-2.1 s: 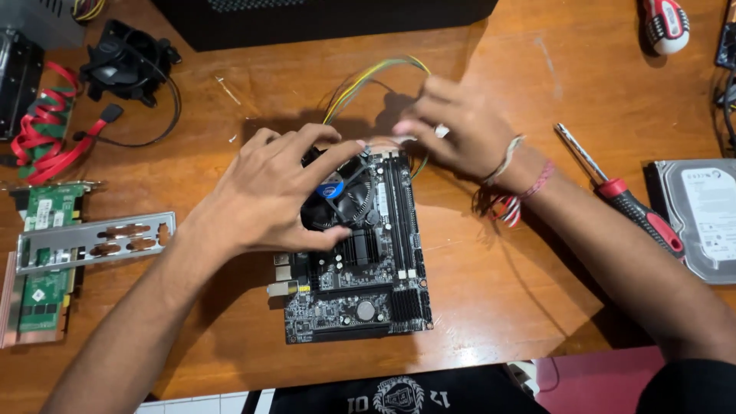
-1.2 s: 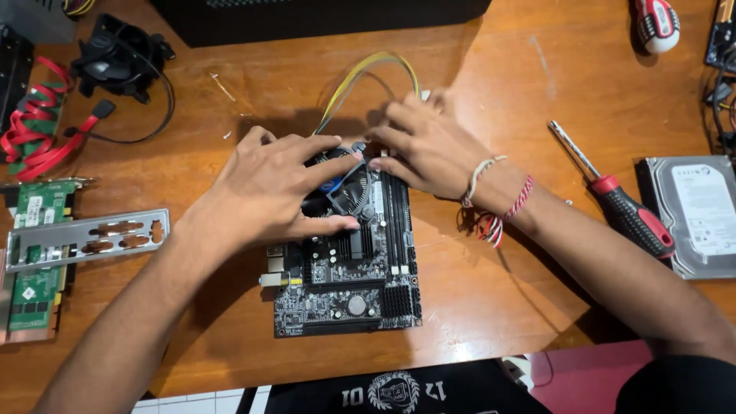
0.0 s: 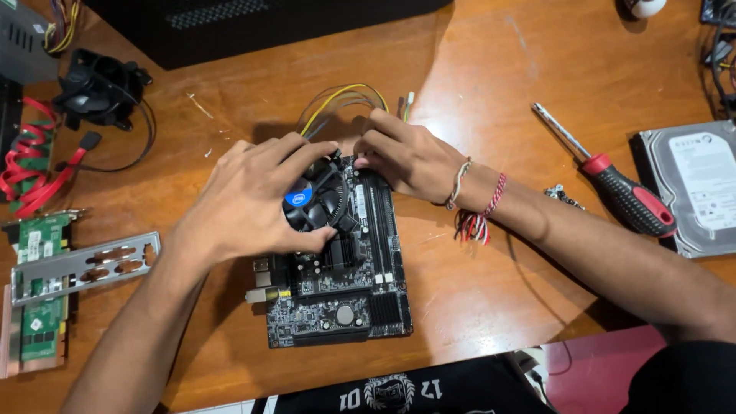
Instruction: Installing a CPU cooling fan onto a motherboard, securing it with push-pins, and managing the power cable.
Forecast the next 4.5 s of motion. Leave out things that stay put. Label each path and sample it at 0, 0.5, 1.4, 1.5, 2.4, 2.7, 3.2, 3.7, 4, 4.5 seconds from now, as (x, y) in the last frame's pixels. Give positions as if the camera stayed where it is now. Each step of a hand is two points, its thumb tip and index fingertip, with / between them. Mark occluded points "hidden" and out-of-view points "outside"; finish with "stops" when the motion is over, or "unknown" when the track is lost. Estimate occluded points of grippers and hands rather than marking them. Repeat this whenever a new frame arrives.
Intel CPU cooler with blue label and cable: (307, 195) (309, 197) (307, 182) (303, 181) (240, 137) (258, 122) (259, 147) (295, 185) (298, 186) (303, 189)
black motherboard: (332, 251) (334, 254) (334, 247) (334, 247) (315, 257) stops
left hand: (331, 236)/(330, 149) (334, 242)/(331, 158) (351, 224)/(325, 133) (349, 224)/(323, 129) (142, 98)/(286, 98) (184, 159)/(228, 49) (261, 207)/(233, 83) (291, 241)/(290, 147) (294, 241)/(300, 149) (299, 244)/(314, 148)
right hand: (358, 158)/(362, 157) (360, 162)/(364, 159) (357, 156)/(359, 151) (357, 156)/(359, 150) (302, 210)/(312, 94) (283, 197)/(269, 39) (294, 206)/(279, 91) (360, 183)/(340, 143) (351, 175)/(350, 154) (350, 161)/(362, 151)

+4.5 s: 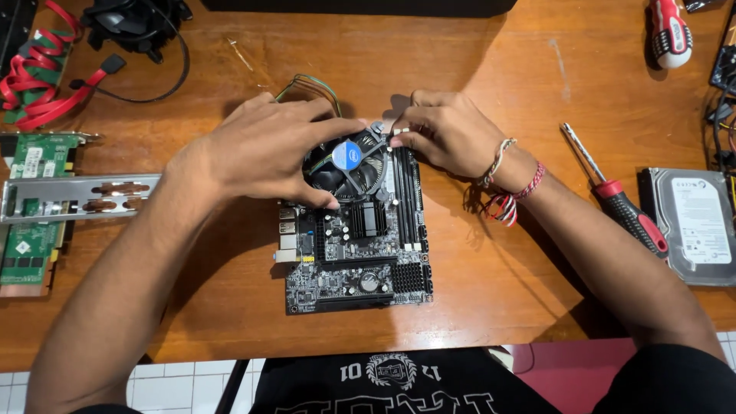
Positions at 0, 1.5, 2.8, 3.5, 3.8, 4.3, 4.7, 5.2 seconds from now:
left hand: (332, 212)/(364, 121) (371, 200)/(374, 129) (341, 198)/(354, 133) (338, 215)/(357, 144) stops
right hand: (392, 142)/(402, 135) (390, 141)/(405, 139) (398, 140)/(384, 118) (414, 134)/(378, 127) (400, 140)/(369, 130) (385, 141)/(389, 132) (396, 140)/(384, 121) (374, 208)/(405, 216)

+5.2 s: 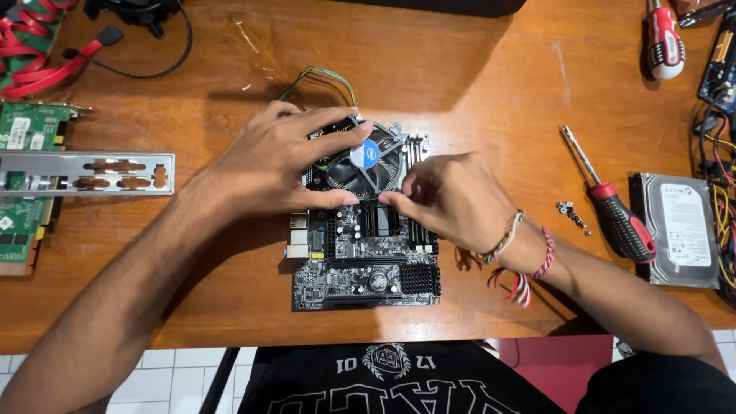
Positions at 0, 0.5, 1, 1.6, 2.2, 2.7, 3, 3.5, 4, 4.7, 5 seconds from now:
left hand: (347, 202)/(368, 132) (348, 201)/(369, 129) (348, 199)/(366, 125) (319, 128)/(332, 94) (323, 136)/(338, 112) (320, 135)/(329, 128) (321, 133)/(331, 116) (324, 211)/(321, 186) (326, 187)/(313, 197) (294, 198)/(317, 193) (306, 196)/(311, 195)
right hand: (383, 198)/(412, 208) (386, 195)/(409, 203) (396, 190)/(409, 195) (408, 172)/(422, 169) (405, 138)/(387, 111) (401, 141)/(389, 114) (401, 142)/(389, 114) (402, 142)/(388, 117) (402, 144)/(393, 118) (403, 147)/(391, 121) (406, 149)/(394, 124)

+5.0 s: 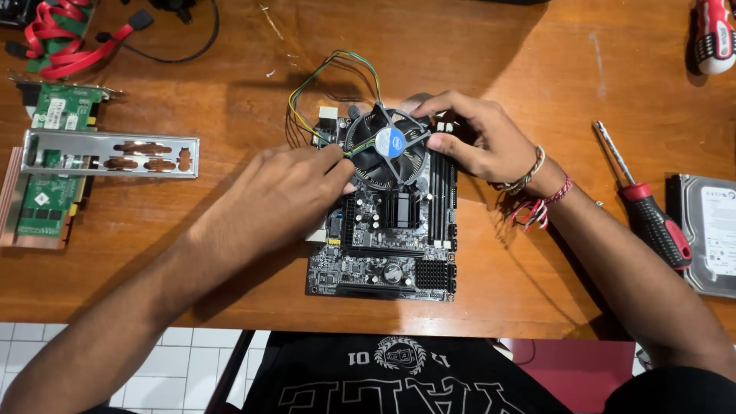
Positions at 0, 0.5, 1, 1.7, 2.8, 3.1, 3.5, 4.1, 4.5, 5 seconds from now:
Intel CPU cooler with blue label and cable: (388, 146) (390, 146) (385, 147) (381, 143) (390, 144) (391, 143) (392, 153) (378, 153) (387, 164) (389, 179)
black motherboard: (383, 206) (382, 206) (382, 206) (382, 206) (387, 208) (389, 209) (394, 214) (387, 221) (390, 223) (383, 233)
left hand: (326, 184)/(331, 183) (348, 187)/(328, 181) (322, 145)/(302, 135) (350, 169)/(362, 98) (407, 186)/(384, 143) (412, 181)/(413, 101) (405, 188)/(403, 127) (387, 179)/(414, 136) (405, 196)/(417, 151) (416, 214)/(414, 155)
right hand: (429, 139)/(418, 114) (429, 153)/(411, 106) (370, 198)/(374, 99) (369, 195)/(368, 93) (426, 131)/(440, 119) (440, 125)/(448, 120) (454, 94)/(445, 103) (431, 107)/(436, 130) (420, 126)/(441, 143) (415, 147)/(447, 155)

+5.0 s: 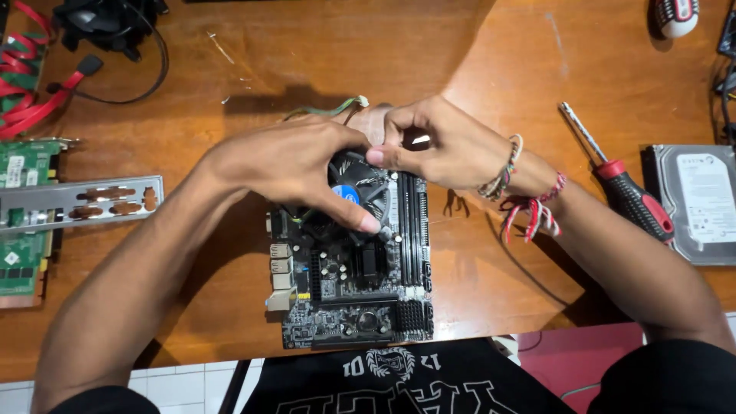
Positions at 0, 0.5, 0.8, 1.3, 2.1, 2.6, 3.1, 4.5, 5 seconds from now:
Intel CPU cooler with blue label and cable: (345, 197) (340, 183) (340, 184) (341, 186) (338, 188) (339, 188) (341, 188) (347, 171) (349, 171)
black motherboard: (351, 250) (348, 241) (348, 243) (348, 245) (345, 247) (349, 248) (353, 247) (356, 232) (356, 232)
left hand: (373, 231)/(373, 167) (366, 216)/(377, 148) (366, 222)/(360, 163) (363, 224)/(358, 167) (366, 223)/(353, 169) (367, 222)/(363, 162) (378, 214)/(367, 158) (375, 192)/(367, 133) (342, 221)/(362, 130)
right hand: (368, 160)/(402, 164) (383, 153)/(371, 144) (378, 156)/(373, 140) (379, 155)/(369, 148) (382, 147)/(373, 149) (383, 153)/(363, 135) (382, 149)/(374, 147) (398, 153)/(393, 128) (398, 147)/(402, 134)

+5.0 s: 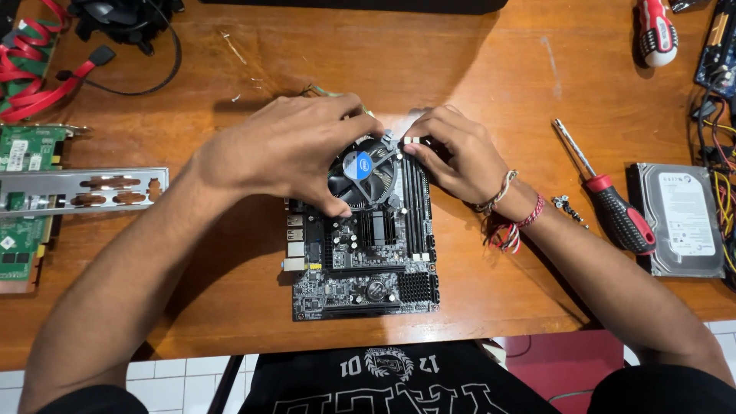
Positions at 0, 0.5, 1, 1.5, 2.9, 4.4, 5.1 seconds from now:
left hand: (349, 217)/(371, 131) (347, 214)/(366, 131) (349, 223)/(369, 137) (367, 171)/(361, 148) (373, 173)/(359, 146) (343, 74)/(330, 69) (357, 143)/(361, 125)
right hand: (405, 149)/(409, 138) (406, 147)/(408, 138) (409, 147)/(414, 137) (411, 143)/(409, 133) (385, 134)/(383, 120) (373, 88)/(382, 82) (413, 188)/(430, 190)

